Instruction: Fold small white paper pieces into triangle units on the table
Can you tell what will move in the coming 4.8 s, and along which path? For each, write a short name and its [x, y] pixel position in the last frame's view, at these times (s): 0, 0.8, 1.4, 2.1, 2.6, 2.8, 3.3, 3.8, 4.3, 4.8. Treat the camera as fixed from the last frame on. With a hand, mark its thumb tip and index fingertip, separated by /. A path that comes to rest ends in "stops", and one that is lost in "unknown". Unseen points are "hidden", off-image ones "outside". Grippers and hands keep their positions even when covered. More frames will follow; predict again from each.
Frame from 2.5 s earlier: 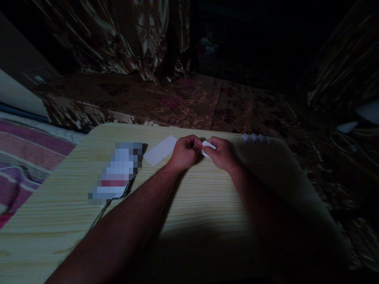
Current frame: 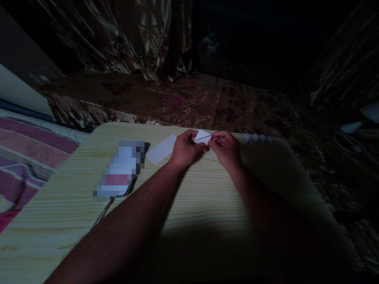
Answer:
left hand: [209, 145]/[203, 137] [209, 148]/[208, 131] [209, 145]/[206, 137] [207, 142]/[205, 140] [205, 141]/[203, 139] stops
right hand: [210, 142]/[213, 137] [211, 141]/[210, 138] [209, 141]/[208, 136] [208, 143]/[206, 142] [208, 144]/[205, 143] [207, 145]/[205, 144] stops

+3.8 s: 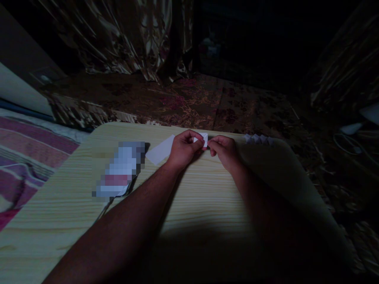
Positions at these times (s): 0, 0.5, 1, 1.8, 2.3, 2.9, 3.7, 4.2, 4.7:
left hand: [207, 141]/[202, 139] [207, 143]/[202, 139] [206, 144]/[202, 138] [205, 143]/[200, 137] [206, 144]/[199, 134] [206, 145]/[197, 130] [206, 145]/[199, 133] [206, 145]/[198, 133] [206, 142]/[203, 143]
right hand: [208, 142]/[209, 146] [207, 142]/[208, 146] [207, 142]/[208, 146] [207, 146]/[207, 147] [205, 147]/[207, 148] [205, 146]/[207, 150] [204, 148]/[206, 151] [202, 148]/[205, 151] [206, 144]/[209, 147]

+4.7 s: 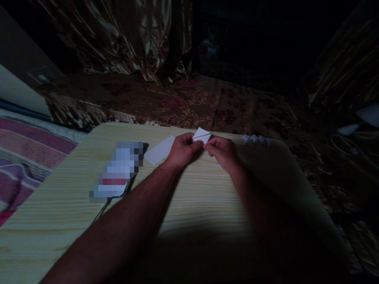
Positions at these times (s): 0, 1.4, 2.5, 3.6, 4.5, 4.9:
left hand: [204, 142]/[202, 143] [208, 147]/[205, 150] [209, 148]/[203, 151] stops

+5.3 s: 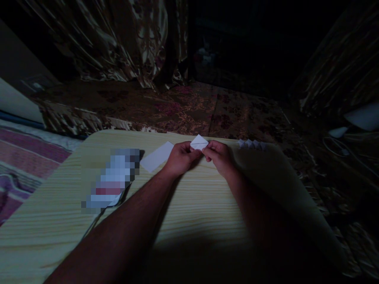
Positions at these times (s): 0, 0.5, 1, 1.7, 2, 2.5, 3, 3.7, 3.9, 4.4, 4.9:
small folded white paper piece: [199, 143] [198, 149] [198, 151] [198, 153] [197, 155] [197, 157] [201, 155] [202, 155] stops
left hand: [202, 151]/[197, 155] [195, 142]/[195, 144] [195, 144]/[194, 148] [197, 145]/[195, 148] [199, 147]/[198, 148] [200, 147]/[200, 148] [201, 153]/[202, 148] [203, 155]/[201, 149] [203, 155]/[201, 150] [201, 151]/[200, 152] [202, 151]/[201, 153]
right hand: [203, 150]/[206, 153] [201, 153]/[205, 155] [203, 151]/[203, 148] [203, 151]/[203, 145] [202, 152]/[202, 150] stops

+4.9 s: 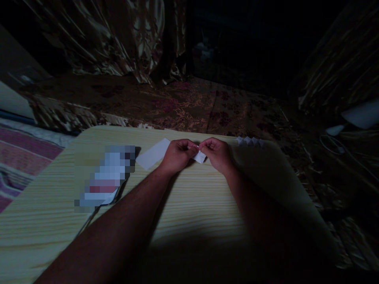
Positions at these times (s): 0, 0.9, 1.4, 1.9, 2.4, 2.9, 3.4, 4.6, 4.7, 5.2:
small folded white paper piece: [200, 155] [198, 152] [199, 152] [199, 153] [199, 153] [197, 152] [199, 152] [200, 152] [200, 152] [196, 146]
left hand: [200, 148]/[198, 150] [198, 146]/[197, 147] [199, 146]/[197, 148] [199, 147]/[197, 148] [199, 147]/[198, 148] [197, 145]/[195, 147] [198, 146]/[197, 147] [198, 146]/[197, 148] [198, 146]/[197, 147] [193, 141]/[191, 143]

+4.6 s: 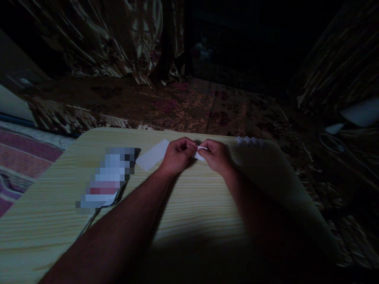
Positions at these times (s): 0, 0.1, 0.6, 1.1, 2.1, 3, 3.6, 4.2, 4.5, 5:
small folded white paper piece: [200, 152] [200, 152] [196, 147] [188, 158] [203, 148] [203, 147] [203, 150] [203, 153] [202, 150] [202, 149]
left hand: [197, 147]/[197, 148] [197, 146]/[196, 148] [193, 142]/[191, 144] [189, 148]/[187, 150] [200, 146]/[198, 148] [199, 145]/[198, 147] [201, 146]/[198, 149] [201, 149]/[198, 152] [198, 146]/[197, 150] [198, 146]/[196, 149]
right hand: [199, 150]/[200, 151] [199, 150]/[200, 151] [205, 145]/[200, 144] [196, 159]/[193, 158] [203, 150]/[202, 148] stops

